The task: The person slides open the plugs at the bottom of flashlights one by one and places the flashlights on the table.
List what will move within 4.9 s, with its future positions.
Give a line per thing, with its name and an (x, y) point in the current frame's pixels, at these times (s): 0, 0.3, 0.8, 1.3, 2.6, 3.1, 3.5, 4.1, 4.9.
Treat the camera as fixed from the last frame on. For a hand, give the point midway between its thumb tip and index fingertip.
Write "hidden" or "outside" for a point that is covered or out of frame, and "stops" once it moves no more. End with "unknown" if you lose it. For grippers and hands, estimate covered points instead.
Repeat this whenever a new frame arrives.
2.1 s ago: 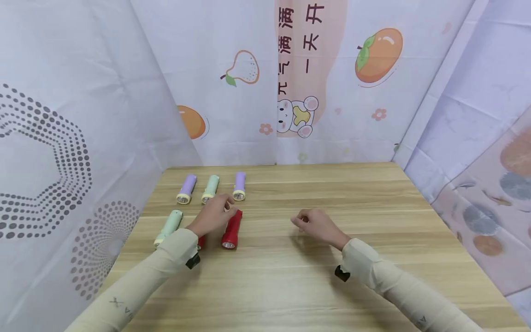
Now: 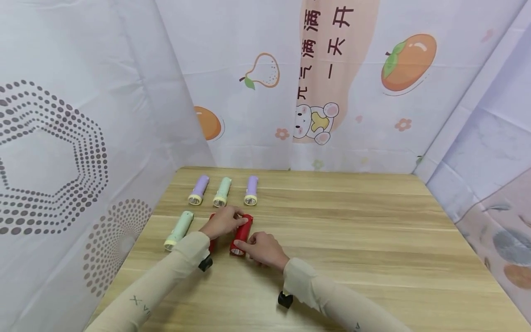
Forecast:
red flashlight: (242, 234) (242, 234) (242, 235) (247, 235) (269, 232) (277, 231) (283, 232) (292, 231) (306, 231)
left hand: (244, 222) (243, 222) (243, 223) (247, 221) (265, 218) (275, 217) (280, 217) (289, 217) (304, 218)
right hand: (239, 251) (237, 252) (238, 253) (244, 252) (267, 251) (276, 250) (282, 250) (291, 249) (305, 249)

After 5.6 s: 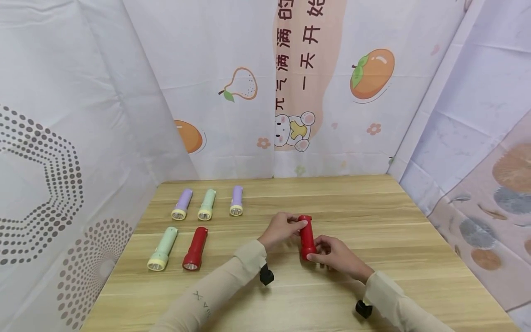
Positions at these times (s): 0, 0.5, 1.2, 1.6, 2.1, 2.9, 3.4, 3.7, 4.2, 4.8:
red flashlight: (307, 237) (313, 237) (317, 236) (320, 239) (321, 241) stops
left hand: (304, 224) (311, 223) (315, 224) (323, 230) (326, 237) (324, 229) stops

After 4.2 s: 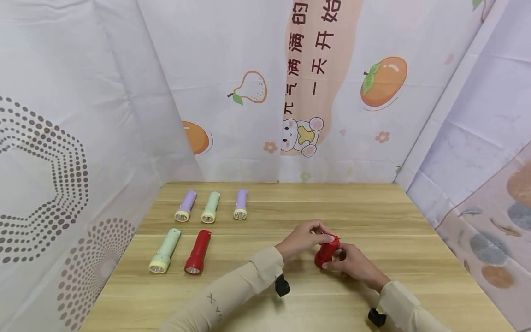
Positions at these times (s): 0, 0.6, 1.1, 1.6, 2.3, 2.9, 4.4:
red flashlight: (327, 252) (327, 253) (327, 252) (326, 252) (322, 247) (321, 246) (351, 234)
left hand: (333, 240) (332, 241) (335, 246) (334, 247) (326, 234) (320, 230) (351, 221)
right hand: (324, 261) (323, 261) (322, 260) (323, 264) (323, 263) (324, 264) (355, 252)

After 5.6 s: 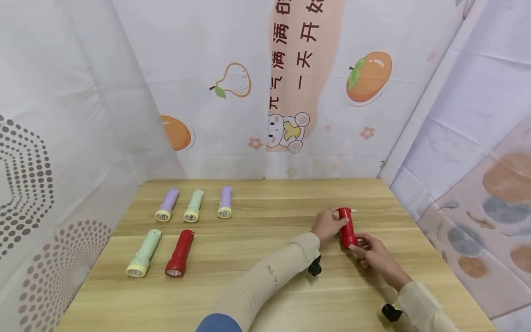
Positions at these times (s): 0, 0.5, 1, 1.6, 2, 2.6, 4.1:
left hand: (344, 215) (347, 220) (344, 223) (335, 230) (313, 235) (278, 248) (237, 225)
right hand: (351, 244) (353, 243) (354, 242) (358, 240) (365, 230) (316, 251) (271, 243)

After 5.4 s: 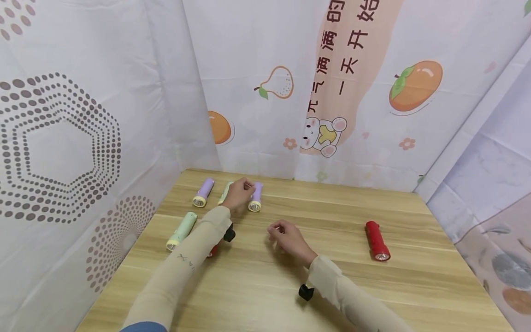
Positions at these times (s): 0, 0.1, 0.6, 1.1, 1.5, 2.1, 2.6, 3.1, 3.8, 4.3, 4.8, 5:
purple flashlight with yellow rim: (256, 196) (256, 196) (256, 196) (256, 196) (256, 196) (256, 196) (255, 196) (257, 196) (269, 208) (276, 219) (282, 233) (283, 237)
left hand: (252, 188) (253, 187) (252, 186) (250, 186) (249, 186) (250, 192) (251, 182) (253, 185) (265, 197) (273, 206) (281, 219) (283, 222)
right hand: (266, 231) (264, 230) (262, 219) (258, 209) (254, 206) (251, 207) (251, 207) (253, 210) (267, 225) (273, 237) (277, 251) (279, 254)

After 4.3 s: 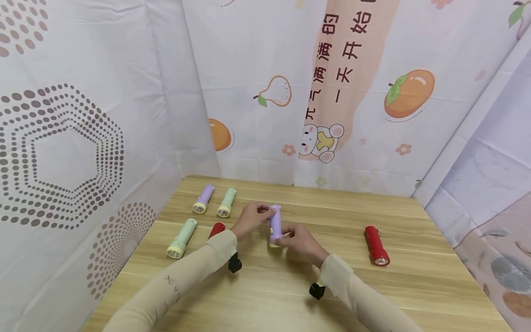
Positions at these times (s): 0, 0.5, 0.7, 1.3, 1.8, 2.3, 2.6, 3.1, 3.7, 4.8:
purple flashlight with yellow rim: (275, 224) (281, 238) (283, 242) (283, 244) (284, 249) (286, 257) stops
left hand: (273, 211) (280, 223) (282, 227) (281, 230) (284, 237) (287, 250) (286, 253) (285, 252) stops
right hand: (273, 241) (277, 256) (279, 259) (278, 262) (281, 265) stops

